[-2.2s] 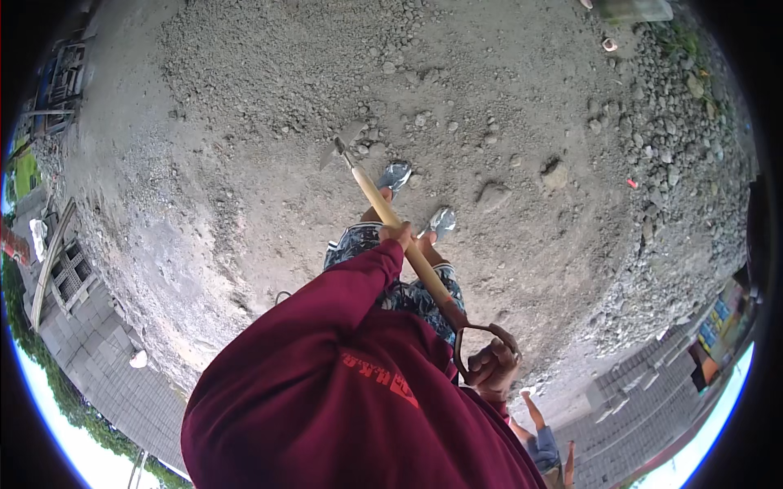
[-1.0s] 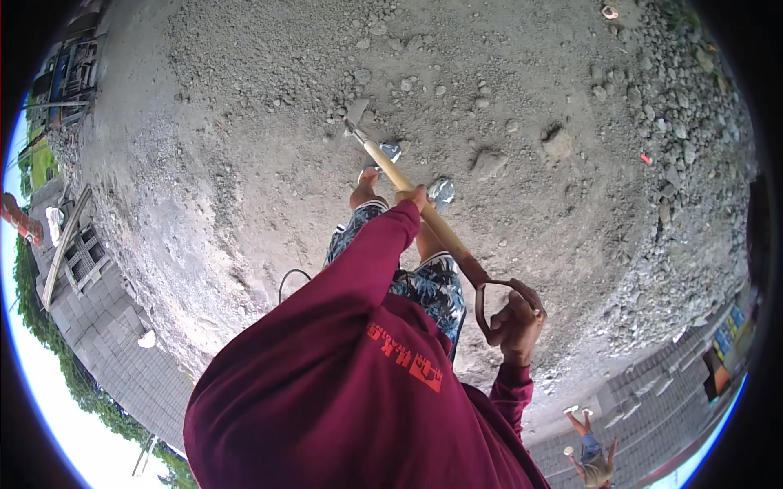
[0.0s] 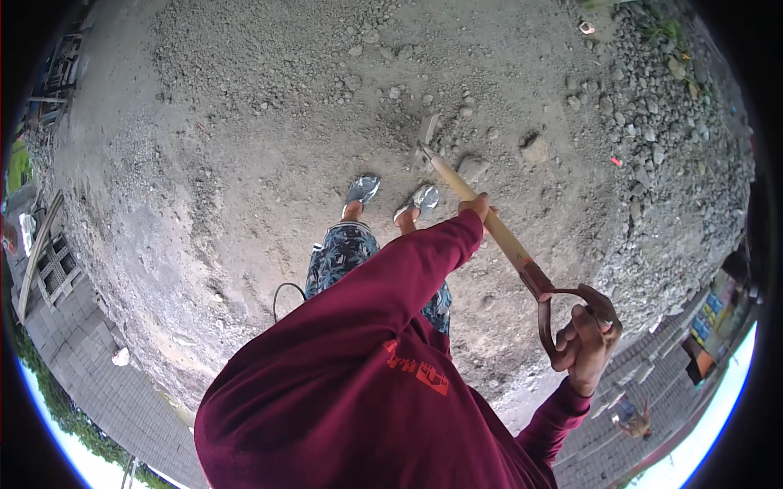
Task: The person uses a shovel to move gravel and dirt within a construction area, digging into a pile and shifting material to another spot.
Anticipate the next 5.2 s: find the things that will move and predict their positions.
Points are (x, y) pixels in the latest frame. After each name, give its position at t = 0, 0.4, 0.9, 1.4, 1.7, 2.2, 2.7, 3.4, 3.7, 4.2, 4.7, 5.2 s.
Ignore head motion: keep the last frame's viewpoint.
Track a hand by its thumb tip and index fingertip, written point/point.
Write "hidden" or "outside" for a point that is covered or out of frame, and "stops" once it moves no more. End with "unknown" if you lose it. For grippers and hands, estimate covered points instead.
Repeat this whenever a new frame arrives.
shovel with wooden shaft and red D-handle: (478, 208) (449, 171) (554, 223) (531, 123) (508, 28) outside outside hidden hidden hidden hidden outside
left hand: (486, 195)/(482, 201) (446, 151)/(438, 158) (546, 214)/(538, 219) (519, 128)/(513, 134) (500, 48)/(500, 58) outside outside outside outside outside outside outside
right hand: (582, 306)/(582, 289) (549, 253)/(542, 248) (623, 319)/(617, 312) (642, 252)/(631, 241) (646, 108)/(634, 109) outside unknown

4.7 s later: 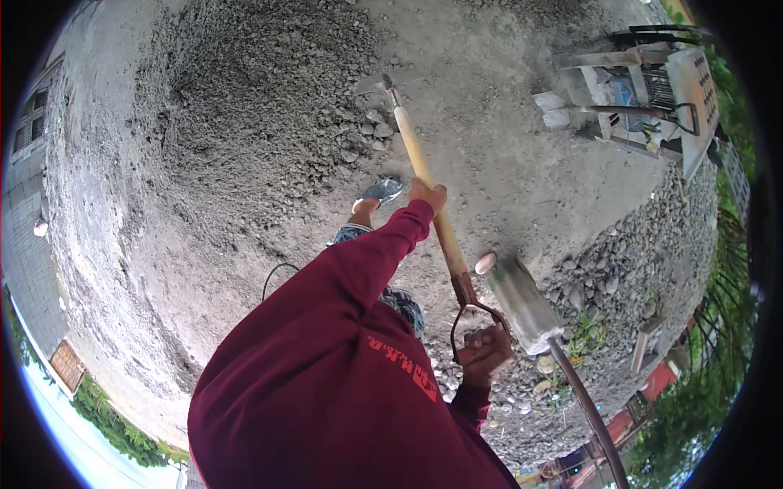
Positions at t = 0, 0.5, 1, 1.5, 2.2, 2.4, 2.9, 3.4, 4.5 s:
shovel with wooden shaft and red D-handle: (428, 189) (437, 247) (419, 282) (413, 278) (369, 328) (350, 314) (319, 399) (296, 394) (276, 371)
left hand: (440, 186)/(423, 185) (449, 245)/(430, 241) (427, 271)/(416, 267) (423, 266)/(408, 254) (386, 323)/(374, 311) (368, 305)/(360, 297) (333, 399)/(329, 396) (312, 384)/(307, 383) (297, 358)/(295, 358)
right hand: (503, 326)/(496, 316) (499, 370)/(493, 361) (460, 379)/(456, 382) (435, 374)/(429, 374) (374, 424)/(370, 418) (353, 404)/(349, 399) (312, 468)/(313, 460) (292, 463)/(300, 457) (294, 443)/(299, 439)

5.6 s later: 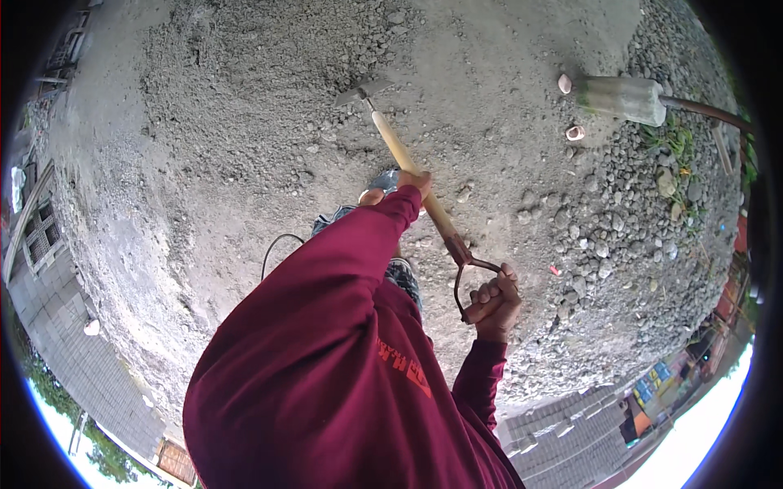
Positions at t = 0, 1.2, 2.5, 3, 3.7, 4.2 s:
shovel with wooden shaft and red D-handle: (414, 177) (442, 199) (428, 335) (427, 280) (447, 278) (447, 327)
left hand: (429, 175)/(420, 181) (456, 199)/(448, 205) (436, 325)/(428, 326) (431, 261)/(421, 261) (444, 267)/(431, 262) (445, 318)/(435, 318)
right hand: (505, 277)/(506, 267) (531, 304)/(532, 294) (449, 428)/(454, 421) (445, 373)/(449, 365) (449, 376)/(450, 370) (452, 418)/(454, 412)

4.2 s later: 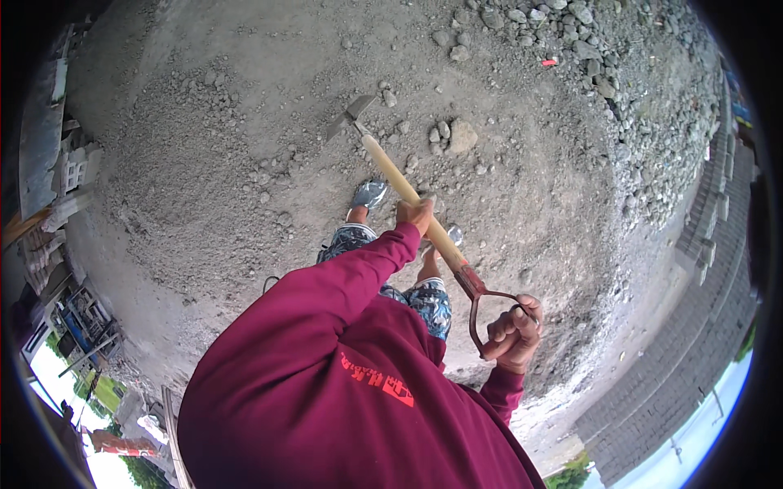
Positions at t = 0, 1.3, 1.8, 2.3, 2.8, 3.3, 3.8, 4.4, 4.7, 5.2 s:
shovel with wooden shaft and red D-handle: (415, 205) (496, 246) (493, 278) (540, 215) (528, 235) (562, 236) (522, 285) (487, 386) (466, 417) (455, 444)
left hand: (428, 200)/(426, 211) (499, 228)/(494, 232) (490, 247)/(494, 251) (524, 189)/(525, 192) (504, 214)/(507, 219) (541, 213)/(537, 215) (518, 251)/(513, 254) (476, 330)/(470, 324) (466, 381)/(461, 374) (451, 426)/(448, 423)
right hand: (523, 311)/(524, 298) (578, 298)/(577, 292) (606, 314)/(605, 305) (644, 242)/(641, 235) (626, 246)/(623, 239) (659, 279)/(657, 269) (586, 381)/(590, 362) (470, 471)/(485, 457) (426, 470)/(442, 466) (417, 480)/(412, 474)

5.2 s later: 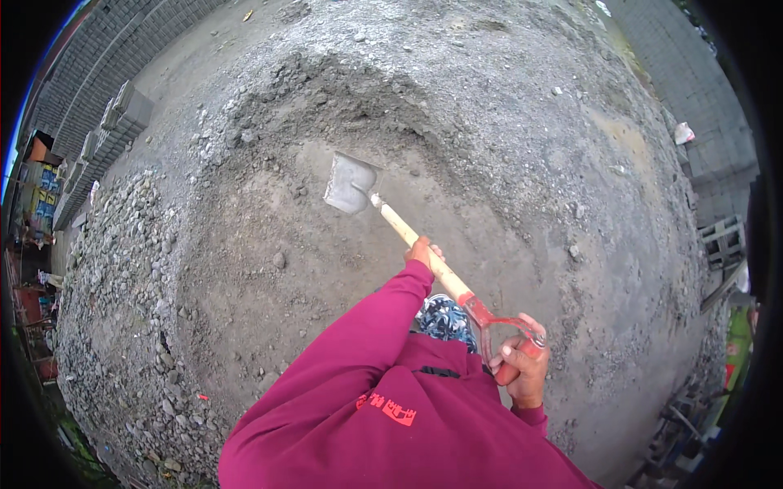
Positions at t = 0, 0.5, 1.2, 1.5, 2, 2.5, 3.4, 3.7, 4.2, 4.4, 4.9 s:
shovel with wooden shaft and red D-handle: (423, 249) (451, 164) (442, 47) (431, 51) (428, 36) (401, 41) (395, 47) (401, 49) (406, 78) (406, 100) (396, 116)
left hand: (425, 237)/(427, 244) (455, 173)/(453, 182) (451, 68)/(451, 69) (433, 71)/(432, 73) (437, 58)/(437, 59) (407, 60)/(407, 62) (401, 64)/(401, 66) (413, 66)/(412, 67) (414, 89)/(415, 96) (415, 109)/(414, 118) (401, 115)/(401, 119)
right hand: (508, 348)/(523, 316) (539, 228)/(537, 221) (517, 25)/(511, 19) (486, 34)/(491, 34) (495, 5)/(491, 1) (442, 11)/(449, 15) (431, 33)/(439, 32) (452, 30)/(456, 29) (455, 79)/(460, 82) (461, 123)/(462, 128) (465, 187)/(463, 191)

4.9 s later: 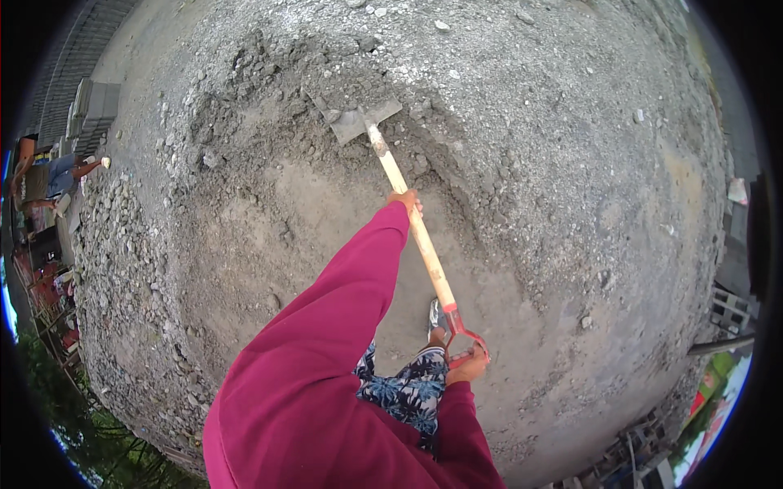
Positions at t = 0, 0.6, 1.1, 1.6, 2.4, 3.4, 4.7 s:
shovel with wooden shaft and red D-handle: (405, 200) (456, 319) (387, 436) outside (477, 437) (563, 231) (478, 247)
left hand: (414, 192)/(413, 197) (462, 305)/(464, 302) (382, 422)/(385, 419) (382, 486)/(384, 482) (491, 388)/(491, 385) (536, 173)/(532, 168) (466, 204)/(463, 209)
right hand: (477, 353)/(472, 357) (572, 407)/(567, 411) (490, 414)/(491, 415) outside outside unknown

